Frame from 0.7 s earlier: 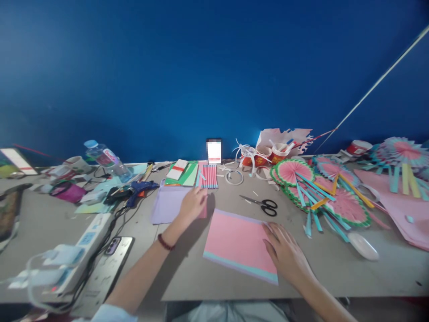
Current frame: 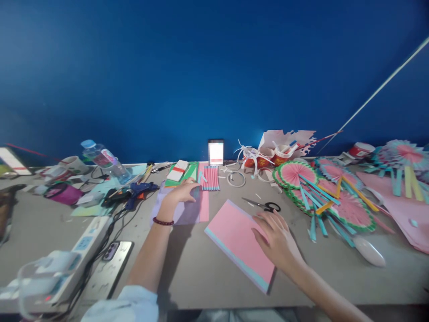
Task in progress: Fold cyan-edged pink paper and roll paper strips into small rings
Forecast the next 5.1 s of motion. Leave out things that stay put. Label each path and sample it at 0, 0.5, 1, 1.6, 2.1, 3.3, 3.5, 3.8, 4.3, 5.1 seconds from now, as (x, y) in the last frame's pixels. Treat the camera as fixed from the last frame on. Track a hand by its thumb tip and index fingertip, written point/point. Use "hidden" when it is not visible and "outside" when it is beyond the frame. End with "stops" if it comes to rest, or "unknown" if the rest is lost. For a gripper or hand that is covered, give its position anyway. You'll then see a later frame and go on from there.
pink paper with cyan and lilac edges: (241, 241) (234, 232) (233, 237) (233, 240) (233, 244) (236, 245) stops
cyan paper strip: (200, 178) (200, 178) (200, 178) (199, 180) (199, 180) (221, 192) (222, 190) (223, 188) (223, 192) (226, 188)
left hand: (194, 200)/(201, 186) (193, 192)/(197, 189) (189, 186)/(195, 190) (193, 192)/(194, 192) (190, 190)/(193, 192) (218, 194)/(220, 194) (220, 188)/(219, 193) (214, 181)/(211, 186) (217, 186)/(216, 190) (226, 189)/(229, 191)
right hand: (256, 228)/(252, 219) (248, 220)/(244, 217) (247, 244)/(240, 233) (237, 253)/(235, 235) (234, 259)/(235, 239) (223, 195)/(220, 198) (223, 195)/(222, 198) (233, 190)/(229, 189) (240, 183)/(238, 183) (233, 182)/(231, 175)

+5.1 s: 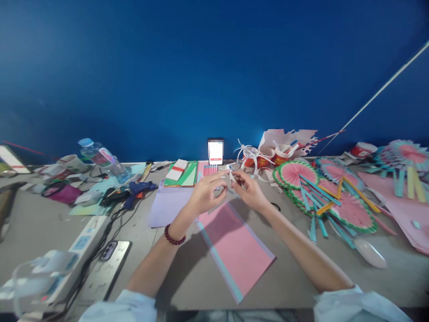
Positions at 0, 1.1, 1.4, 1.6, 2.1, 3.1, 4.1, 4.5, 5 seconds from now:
thin white tape roll: (233, 180) (237, 172) (236, 177) (237, 177) (247, 166) (232, 211) (236, 215) stops
cyan paper strip: (224, 190) (227, 186) (230, 191) (228, 188) (221, 180) hidden (211, 188) stops
left hand: (224, 189)/(227, 191) (228, 189)/(228, 192) (227, 187)/(226, 192) (223, 183)/(222, 188) (215, 175)/(216, 178) (236, 191)/(231, 191) (193, 194)/(195, 191) (192, 196)/(196, 194) (196, 199)/(196, 192)
right hand: (232, 182)/(230, 175) (233, 182)/(232, 170) (233, 182)/(233, 177) (231, 182)/(233, 182) (243, 172)/(244, 175) (234, 205)/(237, 205) (234, 208)/(238, 207) (233, 206)/(236, 205) (231, 205)/(235, 205)

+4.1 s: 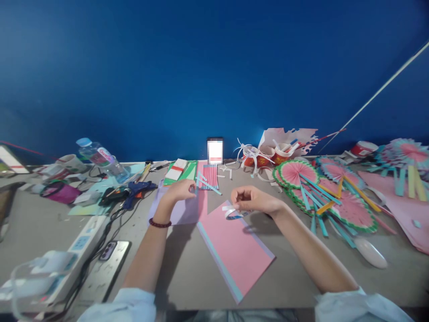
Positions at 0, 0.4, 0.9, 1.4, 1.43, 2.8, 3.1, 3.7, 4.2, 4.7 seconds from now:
thin white tape roll: (235, 215) (234, 213) (235, 212) (235, 210) (235, 210) (234, 201) stops
cyan paper strip: (197, 183) (197, 184) (197, 184) (198, 181) (198, 180) (225, 182) stops
left hand: (193, 194)/(195, 191) (191, 196)/(196, 194) (195, 199)/(196, 192) (193, 188)/(194, 190) (193, 188)/(194, 190) (224, 182)/(224, 183) stops
right hand: (233, 208)/(237, 206) (233, 206)/(236, 205) (231, 205)/(234, 204) (231, 203)/(235, 203) (231, 203)/(235, 203) (230, 186)/(234, 190) stops

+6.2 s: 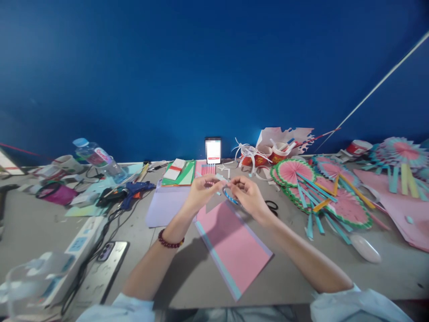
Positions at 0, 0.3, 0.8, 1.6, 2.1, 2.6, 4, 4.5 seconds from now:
cyan paper strip: (223, 182) (221, 179) (222, 180) (218, 175) (218, 176) (215, 176) stops
left hand: (225, 180)/(224, 184) (225, 179)/(223, 188) (223, 175)/(226, 186) (218, 175)/(218, 181) (219, 174)/(218, 181) (225, 178)/(224, 184) stops

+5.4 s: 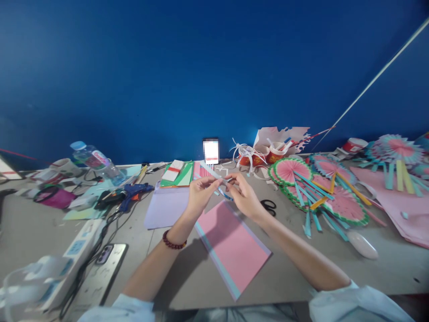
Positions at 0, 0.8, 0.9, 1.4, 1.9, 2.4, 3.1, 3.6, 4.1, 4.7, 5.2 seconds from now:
thin white tape roll: (225, 191) (228, 187) (228, 186) (227, 183) (227, 183) (226, 181) (226, 182) (226, 181) stops

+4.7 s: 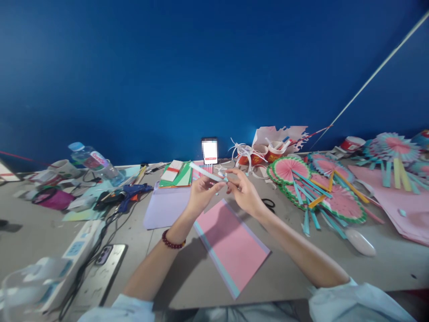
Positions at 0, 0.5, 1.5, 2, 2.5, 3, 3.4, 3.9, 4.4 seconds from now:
left hand: (226, 183)/(223, 181) (224, 182)/(223, 182) (222, 181)/(220, 183) (221, 178)/(219, 181) (221, 178)/(219, 180) (225, 183)/(223, 184) (226, 184)/(224, 184) (227, 185)/(225, 185) (230, 189)/(225, 190)

